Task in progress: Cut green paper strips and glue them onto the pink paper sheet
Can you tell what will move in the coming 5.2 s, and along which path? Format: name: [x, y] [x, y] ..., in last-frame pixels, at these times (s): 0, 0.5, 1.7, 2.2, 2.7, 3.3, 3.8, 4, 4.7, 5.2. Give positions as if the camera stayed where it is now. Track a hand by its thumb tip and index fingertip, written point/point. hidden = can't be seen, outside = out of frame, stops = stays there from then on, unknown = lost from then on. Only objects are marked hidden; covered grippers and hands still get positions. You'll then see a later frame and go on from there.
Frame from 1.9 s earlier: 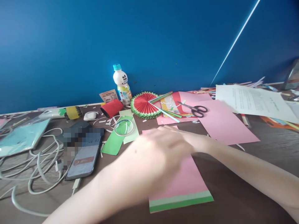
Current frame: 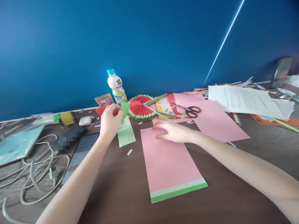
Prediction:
black-handled scissors: [186, 110] [186, 110] [181, 105] [164, 125] [162, 124] stops
bright green paper sheet: [124, 112] [147, 117] [136, 118] [128, 111] [129, 111] [130, 111] stops
left hand: [121, 112]/[123, 114] [136, 107]/[137, 112] [140, 120]/[138, 114] [131, 113]/[127, 109] [132, 113]/[129, 108] [134, 113]/[131, 108] [134, 113]/[130, 109] [133, 114]/[130, 109] [133, 114]/[130, 110] [135, 114]/[133, 109]
right hand: [156, 138]/[152, 132] [152, 126]/[152, 127] [185, 109]/[180, 106] [162, 130]/[163, 128] [160, 132]/[160, 132] [160, 131]/[162, 130] [160, 130]/[164, 129] [160, 130]/[165, 130] [160, 133]/[165, 129] [160, 134]/[167, 130]

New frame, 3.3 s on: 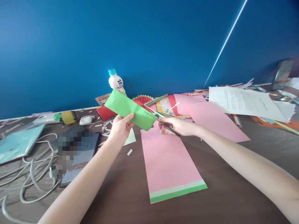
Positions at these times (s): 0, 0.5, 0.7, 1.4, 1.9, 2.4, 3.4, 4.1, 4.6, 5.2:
bright green paper sheet: [130, 111] [131, 111] [131, 111] [131, 111] [132, 112] [132, 113] [136, 116] [136, 115] [140, 117] [141, 118]
left hand: [134, 113]/[131, 108] [134, 114]/[131, 109] [134, 114]/[131, 109] [134, 114]/[131, 110] [136, 115]/[133, 109] [140, 116]/[136, 111] [142, 118]/[139, 112] [141, 116]/[140, 112] [146, 119]/[145, 115] [146, 120]/[146, 115]

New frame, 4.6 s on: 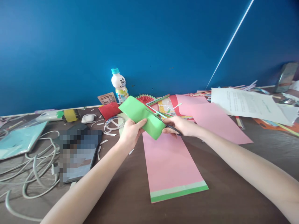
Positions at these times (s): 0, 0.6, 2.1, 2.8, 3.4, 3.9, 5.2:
bright green paper sheet: [142, 116] [143, 117] [145, 118] [145, 119] [144, 122] [147, 123] [158, 132]
left hand: [148, 119]/[147, 114] [148, 119]/[148, 115] [149, 120]/[151, 117] [149, 120]/[151, 118] [142, 115]/[143, 115] [147, 118]/[148, 118] [152, 123]/[154, 121]
right hand: [161, 135]/[161, 132] [161, 135]/[162, 132] [160, 135]/[164, 134] [159, 134]/[163, 134] [159, 135]/[163, 135] [158, 135]/[161, 134] [159, 130]/[153, 131]

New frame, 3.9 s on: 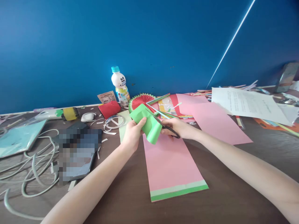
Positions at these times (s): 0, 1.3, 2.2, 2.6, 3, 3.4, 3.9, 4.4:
black-handled scissors: [162, 125] [161, 122] [161, 125] [161, 124] [161, 125] [167, 132] [170, 145] [177, 141]
bright green paper sheet: [147, 122] [158, 131] [160, 135] [160, 137] [159, 135] [132, 111] [136, 113] [141, 115]
left hand: [148, 117]/[148, 117] [152, 122]/[154, 120] [151, 120]/[152, 120] [151, 120]/[152, 121] [149, 120]/[150, 120] [117, 110]/[117, 109] [129, 115]/[129, 113] [130, 119]/[122, 115]
right hand: [159, 134]/[161, 133] [159, 129]/[153, 130] [166, 134]/[156, 134] [166, 134]/[159, 135] [161, 132]/[159, 134] [166, 142]/[167, 138] [185, 149]/[169, 142] [180, 132]/[173, 133]

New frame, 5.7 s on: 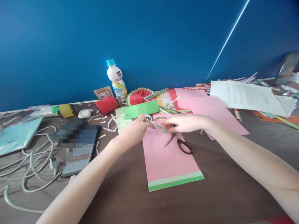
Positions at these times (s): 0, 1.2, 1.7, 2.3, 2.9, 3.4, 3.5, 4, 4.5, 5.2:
pink paper sheet with green border: [168, 154] [168, 154] [158, 151] [175, 162] [175, 162] [172, 161] stops
thin green paper strip: [160, 119] [173, 105] [152, 148] [162, 142] [166, 128] [161, 132] [158, 132] stops
thin white tape roll: [144, 119] hidden [114, 121] [100, 117] [121, 122] [115, 118] [112, 116] [109, 115] [110, 116] [142, 123]
left hand: [143, 126]/[153, 128] [135, 125]/[132, 124] [137, 131]/[135, 129] [124, 114]/[122, 118] [147, 134]/[143, 128] [138, 133]/[136, 126] [133, 130]/[134, 124] [124, 122]/[130, 122] [126, 116]/[132, 115] [146, 121]/[149, 118]
right hand: [171, 131]/[166, 133] [180, 110]/[182, 111] [172, 138]/[173, 138] [171, 130]/[171, 131] [166, 120]/[165, 120] [167, 117]/[171, 123] [167, 120]/[167, 123] [166, 123]/[164, 124] [165, 122]/[165, 124] [164, 123]/[162, 124]

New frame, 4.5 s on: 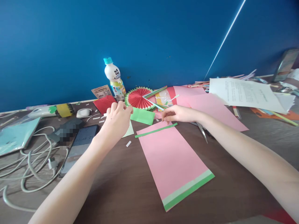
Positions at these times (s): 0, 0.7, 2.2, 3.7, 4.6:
thin white tape roll: [108, 115] [140, 121] [145, 118] stops
left hand: [125, 114]/[130, 114] [144, 120]/[147, 117] [154, 121]/[150, 121] [145, 122]/[149, 126] [144, 121]/[148, 125]
right hand: [164, 121]/[163, 122] [162, 122]/[160, 122] [157, 120]/[145, 118] [158, 111]/[159, 111] [158, 110]/[161, 110]

